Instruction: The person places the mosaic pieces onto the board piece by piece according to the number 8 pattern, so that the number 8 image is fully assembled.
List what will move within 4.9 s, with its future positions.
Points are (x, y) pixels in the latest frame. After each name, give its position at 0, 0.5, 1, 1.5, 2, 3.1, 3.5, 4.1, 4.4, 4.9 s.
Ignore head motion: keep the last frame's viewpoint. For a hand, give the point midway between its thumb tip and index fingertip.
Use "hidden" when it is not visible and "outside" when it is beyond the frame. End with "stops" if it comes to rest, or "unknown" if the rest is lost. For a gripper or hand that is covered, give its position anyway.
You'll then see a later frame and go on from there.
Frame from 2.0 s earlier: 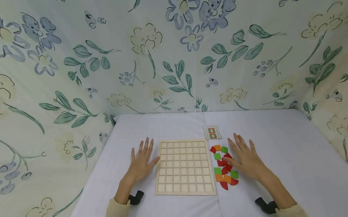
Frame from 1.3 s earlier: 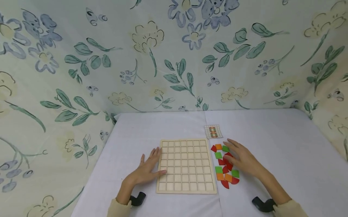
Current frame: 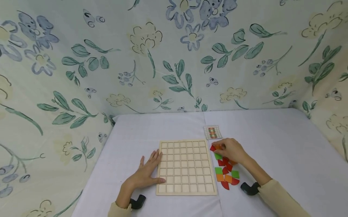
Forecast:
red quarter-circle mosaic piece: (213, 148) (212, 148) (206, 147) (194, 148) (191, 150) stops
right hand: (216, 149) (215, 149) (209, 149) (196, 150) (194, 151) (193, 150) (207, 147) (225, 147) (223, 148) (222, 148)

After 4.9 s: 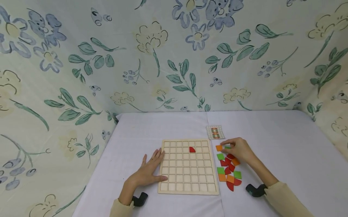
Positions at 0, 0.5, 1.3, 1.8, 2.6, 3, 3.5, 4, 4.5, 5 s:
orange square mosaic piece: (219, 148) (216, 146) (190, 147) (188, 148) stops
right hand: (225, 148) (221, 147) (194, 148) (191, 150) (190, 151) (190, 150) (212, 146) (233, 154) stops

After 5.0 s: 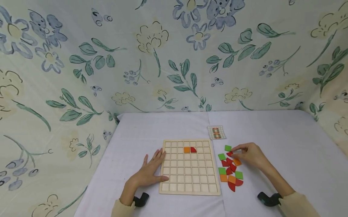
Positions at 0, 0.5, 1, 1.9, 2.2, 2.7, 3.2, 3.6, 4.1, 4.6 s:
red quarter-circle mosaic piece: (230, 154) (231, 156) (230, 152) (228, 153) (227, 152) (208, 149) (189, 148) (184, 149) (182, 150) (180, 150)
right hand: (235, 154) (237, 156) (235, 154) (231, 154) (231, 153) (213, 149) (193, 149) (188, 150) (186, 151) (184, 151)

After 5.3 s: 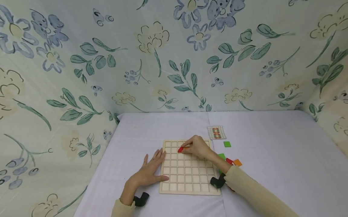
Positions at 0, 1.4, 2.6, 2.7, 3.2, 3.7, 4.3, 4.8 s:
green square mosaic piece: (227, 144) (227, 144) (224, 146) (220, 147) (204, 154) (197, 157) stops
right hand: (184, 150) (231, 146) (229, 147) (226, 149) (209, 155) (201, 159) stops

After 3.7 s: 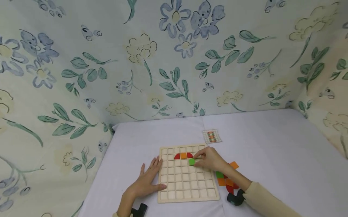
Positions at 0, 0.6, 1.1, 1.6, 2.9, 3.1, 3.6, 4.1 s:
right hand: (196, 163) (195, 163) (195, 162) (208, 157) (228, 166) (227, 164) stops

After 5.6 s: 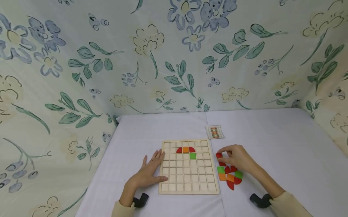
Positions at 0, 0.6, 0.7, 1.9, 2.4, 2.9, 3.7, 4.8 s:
red quarter-circle mosaic piece: (219, 156) (203, 159) (200, 160) (194, 161) stops
right hand: (220, 158) (204, 163) (202, 164) (195, 164) stops

